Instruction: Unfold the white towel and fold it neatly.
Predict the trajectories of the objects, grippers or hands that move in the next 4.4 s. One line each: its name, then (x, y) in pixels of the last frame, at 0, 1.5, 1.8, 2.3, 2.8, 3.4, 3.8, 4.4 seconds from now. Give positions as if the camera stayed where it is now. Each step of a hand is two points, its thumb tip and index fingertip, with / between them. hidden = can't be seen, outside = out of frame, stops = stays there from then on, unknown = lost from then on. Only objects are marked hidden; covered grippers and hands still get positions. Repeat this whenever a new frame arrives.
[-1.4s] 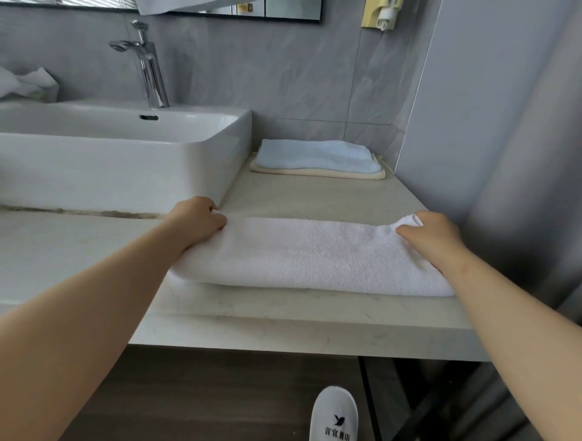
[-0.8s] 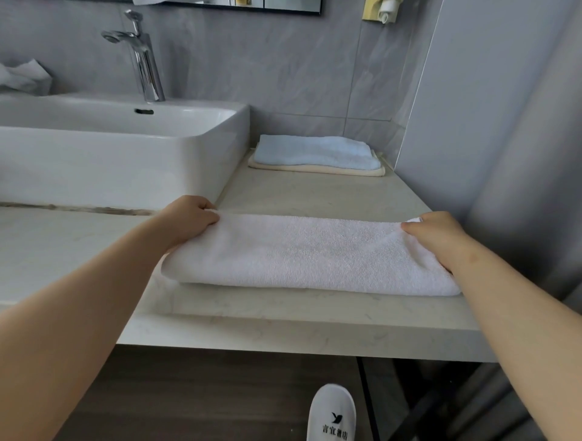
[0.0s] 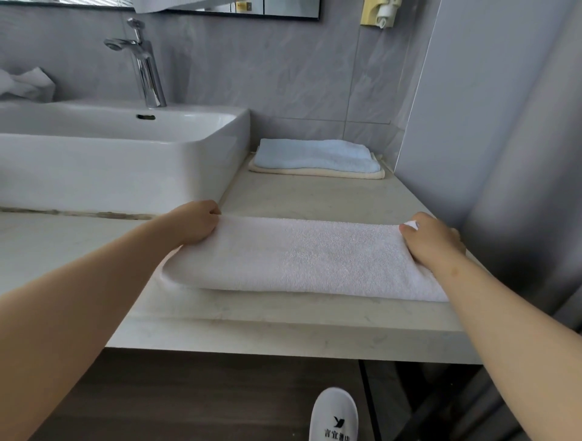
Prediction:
plain white towel: (309, 257) (306, 260) (306, 260) (306, 260) (307, 254) (321, 203) (327, 148) (320, 141)
left hand: (209, 216)/(217, 219) (288, 242)/(283, 221) (256, 242)/(249, 221) (219, 232)/(212, 208) (234, 245)/(204, 234) (255, 194)/(241, 182) (270, 140)/(258, 130) (272, 127)/(267, 117)
right hand: (408, 222)/(408, 229) (316, 249)/(324, 226) (356, 245)/(374, 224) (400, 240)/(409, 240) (389, 249)/(407, 259) (393, 201)/(406, 204) (386, 150)/(394, 151) (365, 132)/(371, 131)

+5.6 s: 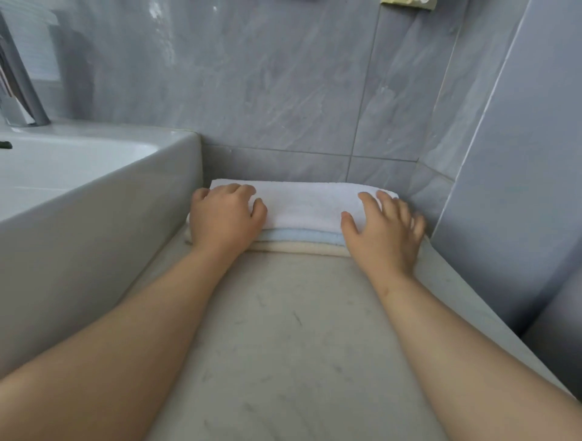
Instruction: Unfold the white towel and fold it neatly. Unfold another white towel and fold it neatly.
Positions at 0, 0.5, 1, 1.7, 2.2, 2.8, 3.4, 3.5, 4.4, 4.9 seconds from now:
left hand: (258, 199)/(252, 197) (228, 370)/(228, 305) unknown
right hand: (346, 215)/(360, 198) (274, 396)/(294, 325) unknown

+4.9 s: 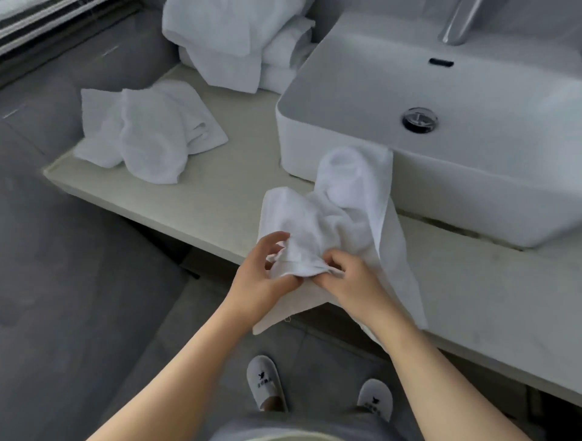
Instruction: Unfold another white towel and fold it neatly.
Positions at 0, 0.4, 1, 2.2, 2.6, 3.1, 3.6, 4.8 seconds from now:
white towel with gold hotel logo: (336, 232) (551, 295) outside outside outside outside outside outside
left hand: (302, 277)/(297, 232) (513, 342)/(493, 286) outside outside outside outside outside outside
right hand: (306, 266)/(329, 278) (510, 331)/(538, 351) outside outside outside outside outside outside

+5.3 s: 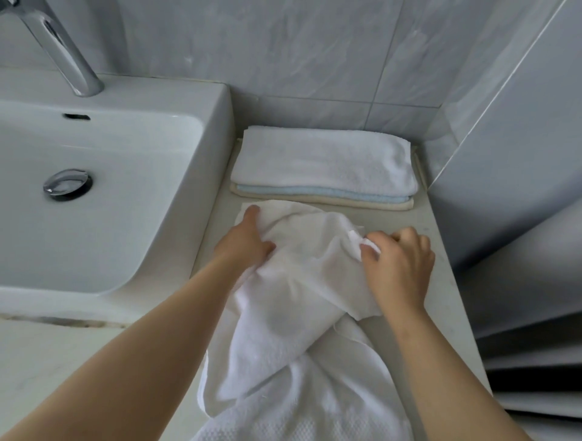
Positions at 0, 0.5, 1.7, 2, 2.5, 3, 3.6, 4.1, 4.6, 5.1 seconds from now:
white towel with gold hotel logo: (300, 323) (308, 280) (303, 284) (309, 310) (305, 317) (302, 319) (303, 335) (298, 349) (304, 340) (302, 348)
left hand: (272, 241)/(256, 205) (245, 172)/(240, 163) (277, 254)/(280, 252) (264, 243)/(276, 219) (276, 302)/(274, 289) (231, 320)/(202, 303) (202, 308)/(188, 291) (233, 353)/(244, 310) (262, 353)/(255, 327) (237, 389)/(232, 331)
right hand: (366, 252)/(367, 249) (428, 180)/(418, 184) (366, 301)/(366, 314) (414, 356)/(424, 367) (343, 344)/(352, 312) (309, 393)/(314, 379) (349, 412)/(340, 408) (338, 389)/(344, 378) (330, 385)/(332, 351) (347, 407)/(348, 377)

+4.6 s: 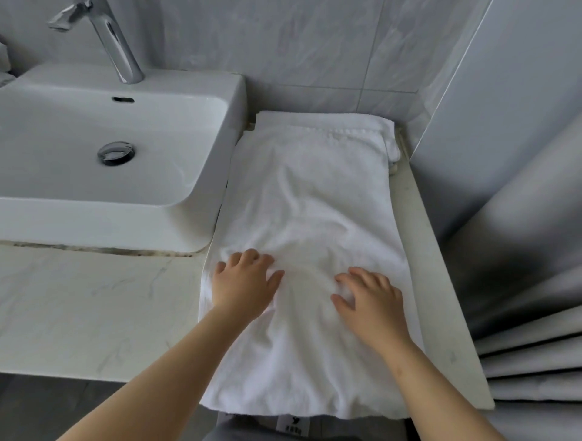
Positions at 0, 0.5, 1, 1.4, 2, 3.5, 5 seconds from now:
white towel with gold hotel logo: (311, 259) (310, 263) (305, 266) (302, 263) (308, 253) (310, 213) (307, 277)
left hand: (280, 267)/(273, 254) (263, 284)/(255, 256) (217, 291)/(200, 310) (210, 228)/(217, 241) (276, 258)/(275, 228) (244, 242)/(250, 234) (213, 310)/(206, 314)
right hand: (332, 289)/(333, 269) (345, 302)/(346, 289) (379, 298)/(392, 283) (405, 256)/(410, 242) (348, 271)/(353, 251) (394, 276)/(398, 282) (397, 346)/(410, 355)

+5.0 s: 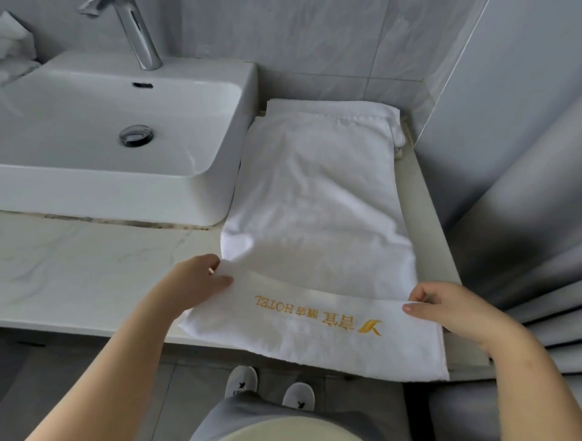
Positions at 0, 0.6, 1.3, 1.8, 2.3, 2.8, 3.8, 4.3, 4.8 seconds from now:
white towel with gold hotel logo: (316, 246) (317, 240) (325, 213) (326, 222) (326, 218) (333, 244) (344, 246) (341, 218) (335, 233)
left hand: (229, 275)/(222, 279) (243, 245)/(231, 249) (253, 167)/(245, 176) (258, 204)/(250, 208) (260, 197)/(254, 201) (266, 223)/(268, 227) (258, 165)/(262, 169) (261, 124)/(256, 128) (272, 155)/(265, 156)
right hand: (399, 308)/(411, 315) (389, 270)/(400, 280) (408, 195)/(414, 200) (402, 225)/(412, 235) (393, 210)/(397, 218) (415, 242)/(417, 248) (441, 193)/(435, 186) (423, 138)/(418, 141) (394, 157)/(391, 160)

